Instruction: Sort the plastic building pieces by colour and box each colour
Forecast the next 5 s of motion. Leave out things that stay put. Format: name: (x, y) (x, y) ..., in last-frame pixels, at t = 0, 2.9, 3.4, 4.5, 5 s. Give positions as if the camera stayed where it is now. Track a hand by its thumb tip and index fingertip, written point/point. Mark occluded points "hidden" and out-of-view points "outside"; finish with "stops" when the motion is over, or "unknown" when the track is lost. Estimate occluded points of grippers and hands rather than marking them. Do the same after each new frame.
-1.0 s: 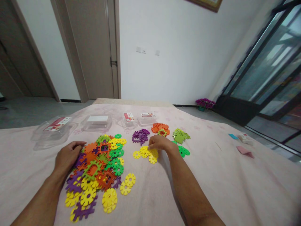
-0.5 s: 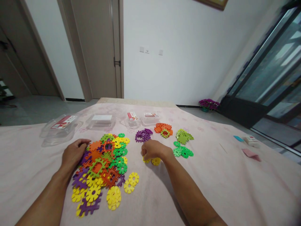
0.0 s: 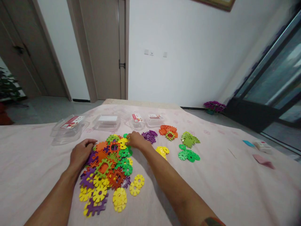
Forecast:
right hand: (127, 144)/(127, 138) (134, 151)/(131, 144) (130, 147)/(128, 139) (128, 150)/(125, 143) (127, 147)/(125, 147)

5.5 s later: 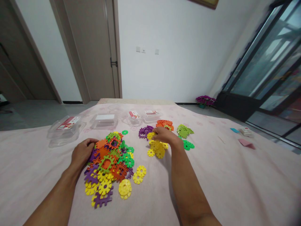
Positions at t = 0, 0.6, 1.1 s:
right hand: (155, 140)/(153, 139) (124, 144)/(128, 138) (131, 141)/(128, 137)

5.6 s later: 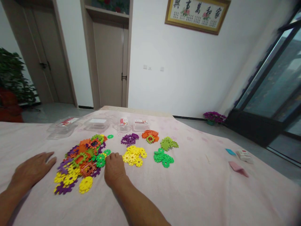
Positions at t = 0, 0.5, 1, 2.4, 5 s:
lime green square toothed piece: (150, 139) (150, 139) (150, 139) (150, 139) (167, 138)
right hand: (109, 166)/(108, 162) (108, 165)/(107, 162) (108, 165)/(106, 162) (124, 126)/(124, 122) (165, 141)/(171, 134)

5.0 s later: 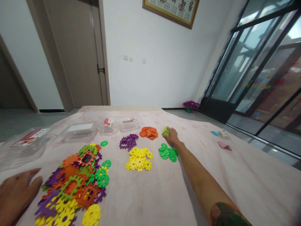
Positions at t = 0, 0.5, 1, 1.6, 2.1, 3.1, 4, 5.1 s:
bunch of green flower-shaped discs: (102, 178) (102, 178) (102, 178) (103, 175) (107, 173) (108, 162) hidden hidden
right hand: (165, 135)/(168, 128) (161, 151)/(161, 145) (148, 149)/(146, 144) (98, 188)/(96, 174) (105, 178)/(98, 173) (109, 166)/(110, 160) (147, 140)/(144, 138) (131, 152)/(127, 150)

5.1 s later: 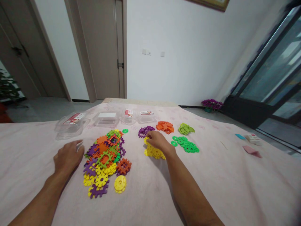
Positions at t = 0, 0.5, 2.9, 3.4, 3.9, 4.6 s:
purple square toothed piece: (99, 190) (99, 190) (99, 190) (108, 174) (113, 166) (115, 165)
left hand: (83, 145)/(81, 142) (123, 187)/(127, 152) (91, 142)/(92, 142) stops
right hand: (150, 141)/(146, 139) (138, 152)/(134, 150) (155, 129)/(155, 126) (93, 197)/(88, 189) (118, 164)/(111, 165) (123, 141)/(124, 137)

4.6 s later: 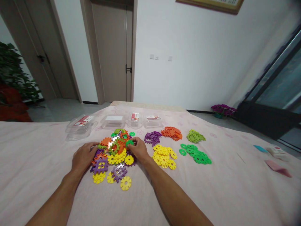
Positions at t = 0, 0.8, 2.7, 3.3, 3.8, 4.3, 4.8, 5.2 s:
yellow flower-shaped disc: (129, 160) (129, 160) (129, 160) (129, 159) (139, 149) (158, 149) hidden hidden
purple square toothed piece: (132, 159) (132, 159) (132, 159) (132, 159) (132, 159) (132, 159) (131, 159) (142, 152)
right hand: (129, 146)/(130, 142) (132, 147)/(131, 140) (150, 147)/(148, 143) (129, 167)/(130, 155) (138, 151)/(140, 150) (158, 152)/(156, 148) (132, 166)/(133, 154) (144, 149)/(142, 147)

